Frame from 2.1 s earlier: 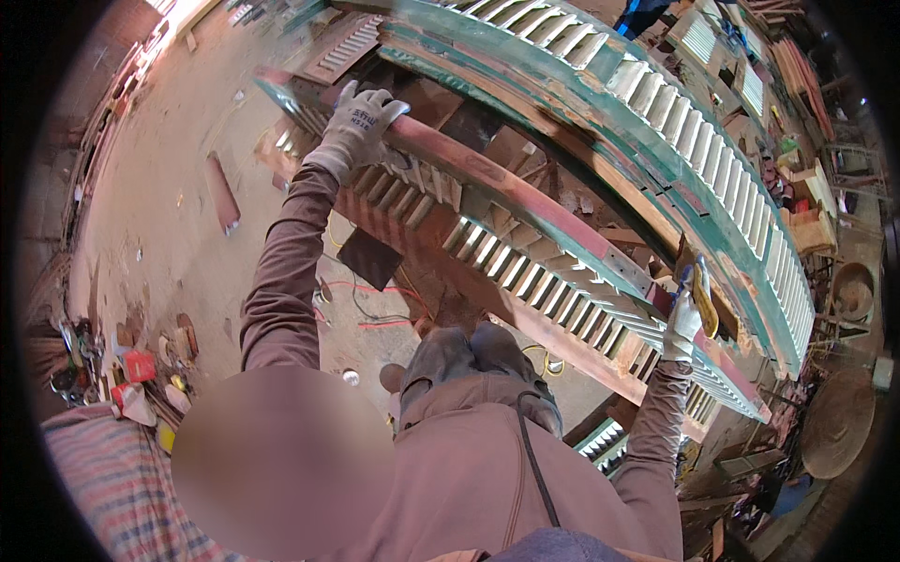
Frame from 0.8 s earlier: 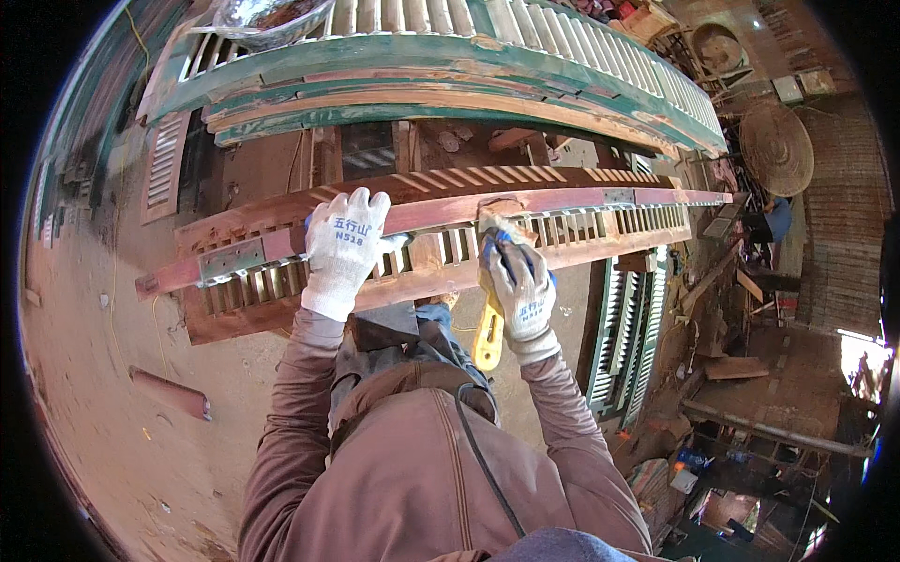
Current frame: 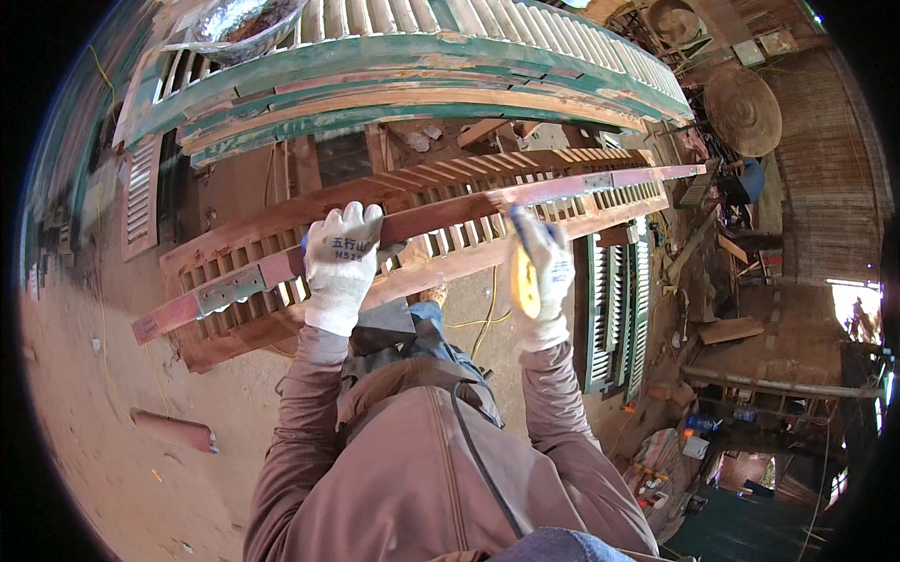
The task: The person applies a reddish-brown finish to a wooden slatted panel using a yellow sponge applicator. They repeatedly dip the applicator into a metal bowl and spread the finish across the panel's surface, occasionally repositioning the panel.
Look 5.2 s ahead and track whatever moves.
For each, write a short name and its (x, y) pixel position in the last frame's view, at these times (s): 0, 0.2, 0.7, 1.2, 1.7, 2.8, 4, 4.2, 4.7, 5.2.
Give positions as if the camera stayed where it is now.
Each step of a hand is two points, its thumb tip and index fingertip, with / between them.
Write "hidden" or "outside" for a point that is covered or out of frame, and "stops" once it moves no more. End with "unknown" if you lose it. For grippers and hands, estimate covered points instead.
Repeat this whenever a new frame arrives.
wooden louvered shutter panel: (450, 222) (446, 227) (445, 227) (436, 227) (393, 211) (398, 220) (340, 225) (336, 213) (341, 221) (342, 229)
yellow-handled putty knife: (520, 260) (490, 263) (503, 270) (479, 277) (451, 193) (198, 350) (187, 295) (193, 278) (186, 272) (216, 272)
left hand: (393, 246)/(370, 215) (378, 245)/(368, 219) (386, 249)/(370, 220) (385, 246)/(372, 217) (377, 234)/(351, 207) (191, 249)/(170, 255) (181, 264)/(163, 268) (179, 263)/(157, 270) (181, 266)/(161, 270) (172, 275)/(152, 282)
right hand: (515, 241)/(513, 208) (495, 247)/(494, 219) (506, 256)/(506, 230) (478, 252)/(477, 225) (428, 163)/(431, 138) (180, 325)/(159, 316) (179, 301)/(161, 289) (183, 289)/(171, 279) (183, 289)/(169, 284) (210, 284)/(195, 277)

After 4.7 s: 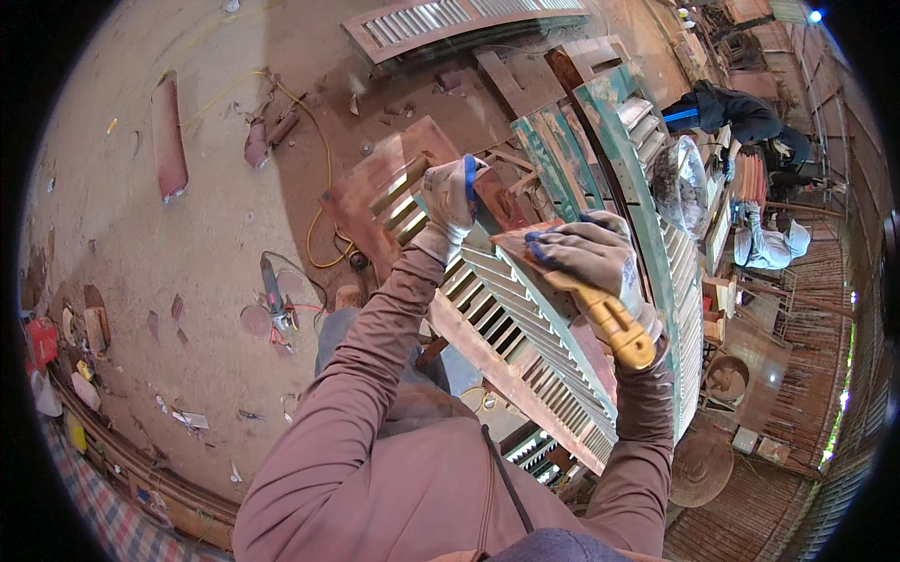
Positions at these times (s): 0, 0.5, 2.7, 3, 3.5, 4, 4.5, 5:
wooden louvered shutter panel: (541, 316) (537, 321) (548, 376) (533, 371) (542, 373) (511, 312) stops
yellow-handled putty knife: (588, 295) (585, 319) (526, 473) (505, 456) (498, 429) (494, 453) (571, 468) (592, 401)
metal bowl of reddish-brown filler with stick: (681, 185) (681, 185) (681, 185) (681, 185) (681, 185) (681, 185) (669, 203) (559, 380)
left hand: (479, 186)/(471, 160) (473, 180)/(466, 157) (363, 205)/(367, 190) (344, 204)/(349, 191) (272, 130)/(278, 111) (625, 173)/(612, 164) (646, 173)/(640, 171) (523, 366)/(530, 340)
right hand: (547, 272)/(544, 247) (558, 301)/(556, 279) (549, 450)/(546, 442) (524, 433)/(521, 436) (503, 437)/(504, 433) (491, 448)/(498, 442) (571, 460)/(569, 453) (572, 402)/(584, 392)

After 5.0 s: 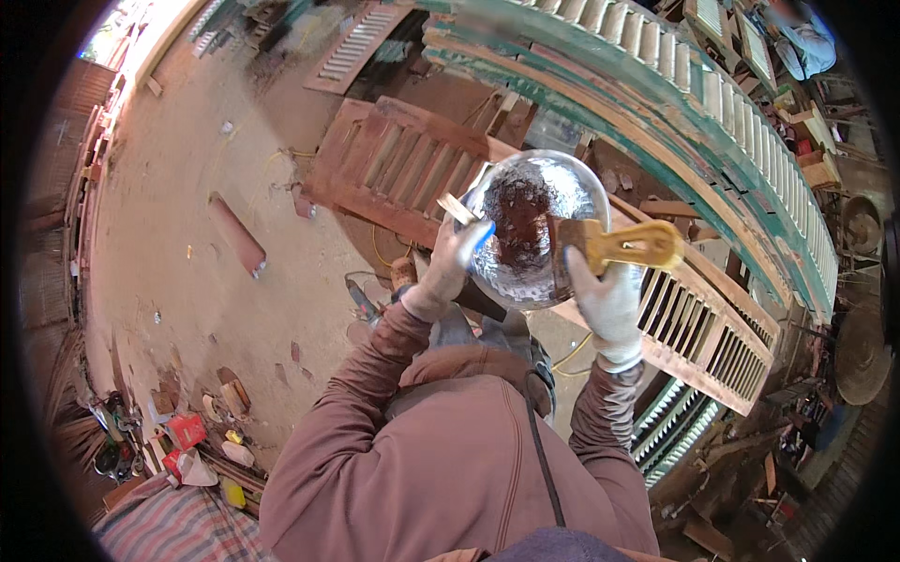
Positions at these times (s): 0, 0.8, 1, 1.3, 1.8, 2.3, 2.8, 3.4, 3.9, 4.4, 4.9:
yellow-handled putty knife: (607, 243) (400, 203) (434, 147) (418, 146) (416, 149) (391, 174) (390, 210) (382, 247) (358, 243) (360, 225) (362, 230)
metal bowl of reddish-brown filler with stick: (536, 229) (348, 206) (312, 210) (281, 231) (284, 234) (275, 228) (274, 232) (274, 228) (271, 226) (271, 216) (271, 216)
left hand: (484, 233)/(480, 201) (320, 222)/(314, 207) (293, 248)/(286, 233) (261, 270)/(256, 261) (265, 270)/(258, 263) (257, 265)/(251, 257) (256, 266)/(250, 258) (258, 261)/(249, 256) (248, 259)/(249, 252) (248, 251)/(247, 244) (246, 251)/(246, 243)
right hand: (571, 253)/(589, 234) (369, 214)/(387, 196) (411, 172)/(406, 154) (410, 137)/(407, 120) (405, 139)/(407, 130) (385, 160)/(378, 150) (387, 198)/(380, 184) (386, 230)/(384, 212) (367, 220)/(368, 203) (362, 206)/(361, 189) (363, 218)/(364, 202)

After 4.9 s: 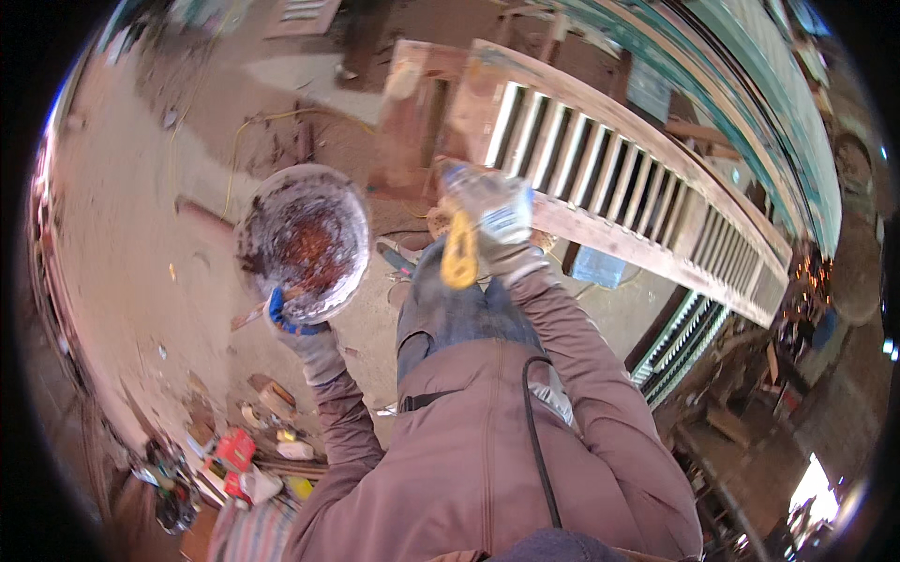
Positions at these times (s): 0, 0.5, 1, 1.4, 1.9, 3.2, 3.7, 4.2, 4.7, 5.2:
yellow-handled putty knife: (458, 232) (548, 321) (594, 313) (610, 332) (621, 327) (577, 301) (561, 311) (568, 299) (529, 314) (550, 317)
metal bowl of reddish-brown filler with stick: (304, 244) (289, 235) (299, 229) (321, 231) (350, 237) (329, 241) (329, 243) (333, 243) (410, 250) (395, 252)
left hand: (284, 301)/(276, 289) (269, 289)/(260, 276) (259, 295)/(254, 273) (268, 303)/(266, 280) (289, 316)/(288, 289) (282, 318)/(280, 293) (287, 314)/(280, 292) (285, 318)/(284, 291) (369, 315)/(346, 286) (349, 316)/(327, 283)
right hand: (455, 215)/(448, 191) (535, 284)/(544, 266) (596, 280)/(599, 264) (608, 298)/(611, 281) (619, 294)/(623, 276) (585, 270)/(581, 251) (563, 275)/(557, 254) (567, 269)/(563, 244) (500, 298)/(506, 260) (499, 317)/(505, 286)

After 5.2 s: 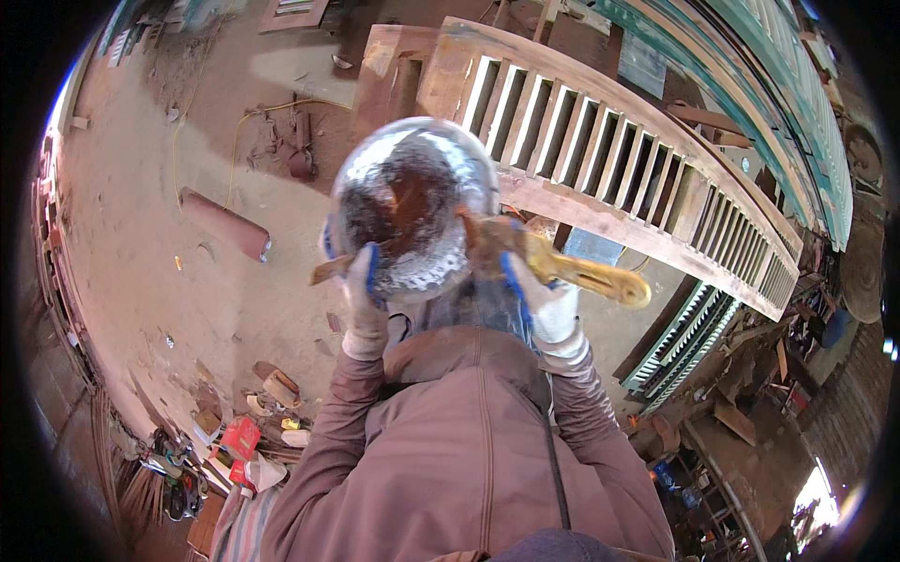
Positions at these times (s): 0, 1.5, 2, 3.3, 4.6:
yellow-handled putty knife: (551, 263) (531, 244) (496, 251) (594, 345) (570, 324)
metal bowl of reddish-brown filler with stick: (415, 208) (322, 217) (319, 218) (376, 172) (381, 173)
left hand: (370, 263)/(352, 233) (301, 282)/(285, 260) (297, 280)/(280, 261) (295, 259)/(286, 221) (290, 267)/(292, 228)
right hand: (505, 262)/(511, 235) (523, 217)/(520, 191) (498, 219)/(487, 199) (599, 307)/(599, 285) (581, 293)/(582, 270)

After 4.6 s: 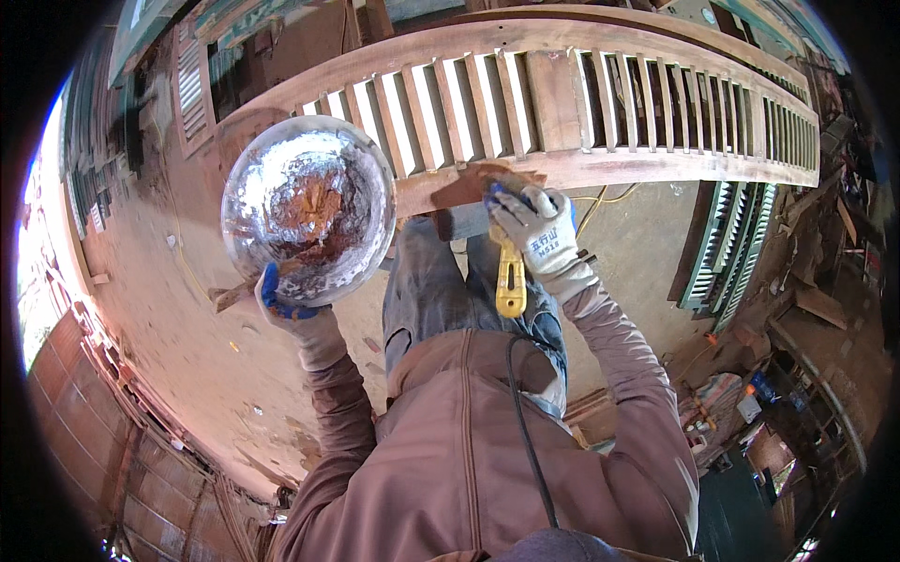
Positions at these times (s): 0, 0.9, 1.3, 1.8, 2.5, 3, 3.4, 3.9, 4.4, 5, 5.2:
yellow-handled putty knife: (510, 253) (512, 257) (511, 254) (508, 242) (518, 229) (473, 194) (501, 208) (599, 239) (560, 238) (563, 260) (603, 246)
metal bowl of reddish-brown filler with stick: (308, 211) (305, 215) (308, 213) (310, 212) (318, 207) (415, 195) (439, 200) (376, 184) (339, 182) (347, 164) (343, 134)
left hand: (278, 284)/(273, 263) (274, 287)/(268, 267) (277, 286)/(274, 264) (277, 283)/(276, 263) (296, 273)/(280, 254) (381, 239)/(341, 203) (397, 235)/(356, 190) (329, 258)/(326, 228) (316, 241)/(301, 228) (316, 235)/(291, 209) (297, 202)/(286, 178)
right hand: (509, 223)/(498, 205) (503, 229)/(493, 206) (509, 226)/(496, 207) (516, 216)/(505, 194) (514, 204)/(507, 181) (441, 211)/(453, 195) (460, 223)/(463, 203) (570, 223)/(573, 203) (554, 211)/(548, 191) (548, 225)/(547, 199) (594, 213)/(602, 185)

